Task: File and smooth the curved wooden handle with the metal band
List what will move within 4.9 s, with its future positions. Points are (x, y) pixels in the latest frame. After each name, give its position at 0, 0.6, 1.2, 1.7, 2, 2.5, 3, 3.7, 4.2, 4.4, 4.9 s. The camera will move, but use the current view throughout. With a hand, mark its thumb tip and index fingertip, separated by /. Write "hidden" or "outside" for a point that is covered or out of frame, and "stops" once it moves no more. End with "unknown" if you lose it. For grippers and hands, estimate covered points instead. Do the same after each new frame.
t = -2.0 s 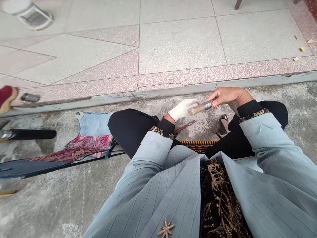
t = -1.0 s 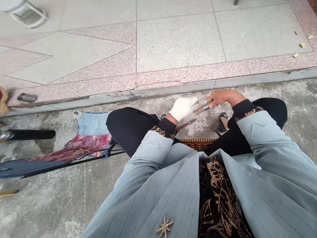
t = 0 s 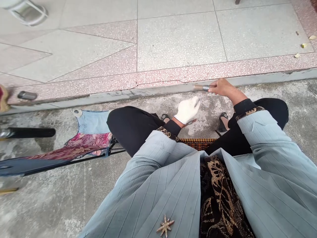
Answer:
curved wooden handle with metal band: (212, 89) (213, 95) (211, 91) (211, 106) (214, 83) (208, 96) (211, 94) (207, 95) (212, 104) (211, 103) (210, 89)
right hand: (209, 91)/(208, 90) (206, 99)/(200, 96) (205, 93)/(205, 90) (209, 110)/(205, 110) (206, 83)/(205, 83) (206, 99)/(206, 98) (206, 100)/(202, 99) (203, 99)/(205, 99) (206, 108)/(206, 110) (205, 106)/(206, 109) (201, 88)/(202, 91)

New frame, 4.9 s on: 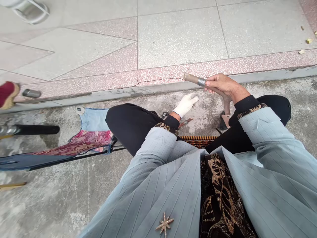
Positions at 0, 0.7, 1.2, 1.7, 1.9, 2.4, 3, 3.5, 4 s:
curved wooden handle with metal band: (211, 86) (211, 96) (208, 64) (211, 47) (211, 58) (210, 72) (210, 71) (214, 58) (215, 63)
thin reddish-brown stick: (184, 124) (183, 122) (181, 115) (179, 106) (179, 105) (182, 108) (184, 109) (184, 108) (188, 109)
left hand: (198, 98)/(200, 101) (193, 90)/(195, 91) (192, 71)/(193, 75) (195, 67)/(195, 75) (195, 69)/(194, 74) (196, 67)/(195, 72) (196, 81)/(194, 85) (194, 69)/(195, 75) (198, 85)/(198, 89)
right hand: (201, 84)/(203, 89) (207, 100)/(205, 100) (200, 70)/(201, 73) (203, 42)/(203, 48) (206, 61)/(207, 63) (205, 75)/(201, 77) (206, 73)/(208, 75) (207, 64)/(204, 68) (208, 64)/(210, 68)

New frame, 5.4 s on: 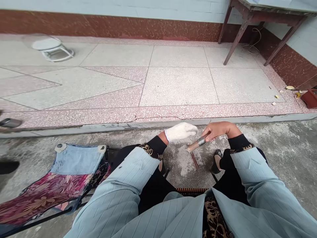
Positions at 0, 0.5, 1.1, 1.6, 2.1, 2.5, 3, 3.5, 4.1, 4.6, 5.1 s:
curved wooden handle with metal band: (208, 138) (212, 118) (213, 121) (210, 120) (209, 139) (214, 126) (211, 135) (214, 122) (211, 121) (217, 125) (214, 118)
thin reddish-brown stick: (193, 157) (199, 153) (199, 154) (200, 150) (202, 150) (200, 147) (199, 147) (199, 140) (199, 144) stops
left hand: (195, 133)/(196, 134) (196, 131)/(195, 133) (195, 128)/(195, 131) (196, 134)/(195, 136) (195, 133)/(195, 135) (200, 134)/(200, 137) (195, 134)/(196, 135) (200, 135)/(199, 138) (197, 136)/(194, 138) (195, 128)/(196, 128) (201, 139)/(198, 143)
right hand: (207, 142)/(204, 142) (205, 118)/(204, 120) (207, 125)/(202, 124) (207, 121)/(207, 123) (210, 144)/(206, 145) (209, 128)/(203, 128) (209, 138)/(210, 139) (208, 123)/(203, 122) (206, 123)/(206, 125) (212, 131)/(206, 130) (208, 119)/(208, 120)

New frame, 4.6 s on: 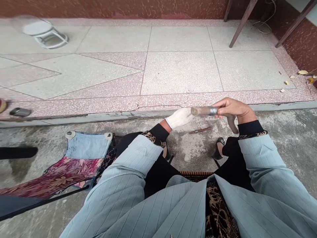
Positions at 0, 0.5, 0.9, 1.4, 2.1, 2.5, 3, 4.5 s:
curved wooden handle with metal band: (220, 111) (217, 105) (210, 128) (219, 102) (215, 111) (213, 107) (212, 126) (221, 106)
thin reddish-brown stick: (201, 130) (202, 131) (199, 131) (202, 128) (198, 124) (200, 125) (199, 124) hidden
left hand: (197, 115)/(198, 116) (202, 126)/(199, 130) (196, 122)/(194, 122) (201, 124)/(198, 126) (195, 115)/(194, 116) (200, 120)/(196, 123) (195, 116)/(194, 116) (203, 121)/(203, 125)
right hand: (215, 117)/(208, 117) (210, 106)/(210, 107) (209, 129)/(208, 130) (212, 101)/(211, 103) (208, 116)/(204, 116) (206, 106)/(205, 109) (211, 128)/(210, 129) (215, 108)/(211, 110)

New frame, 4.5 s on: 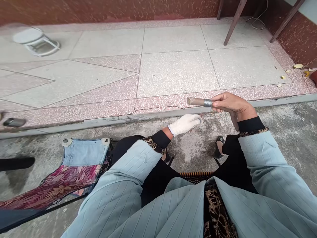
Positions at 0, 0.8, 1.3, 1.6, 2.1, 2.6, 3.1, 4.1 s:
curved wooden handle with metal band: (217, 104) (207, 113) (213, 126) (208, 118) (213, 116) (214, 125) (211, 117) (213, 114)
thin reddish-brown stick: hidden (199, 120) (195, 122) (192, 123) (196, 123) (193, 124) (191, 125) (193, 129)
left hand: (200, 120)/(200, 125) (198, 131)/(196, 133) unknown
right hand: (211, 107)/(207, 108) (205, 116)/(207, 115) (209, 134)/(203, 133) (200, 119)/(200, 120) (207, 117)/(207, 117) (209, 130)/(202, 126) (204, 118)/(203, 119) (205, 117)/(204, 117)

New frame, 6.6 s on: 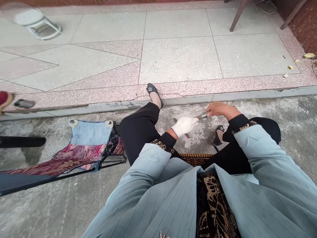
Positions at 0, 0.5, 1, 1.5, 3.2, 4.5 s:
curved wooden handle with metal band: (210, 114) (208, 108) (208, 107) (210, 119) (207, 111) (206, 106)
thin reddish-brown stick: (184, 131) (184, 133) (183, 134) (183, 135) (182, 139) (183, 140)
right hand: (207, 117)/(209, 117) (204, 111)/(200, 111) (205, 109)/(204, 109) (208, 125)/(205, 125) (202, 112)/(203, 114) (200, 108)/(201, 110)

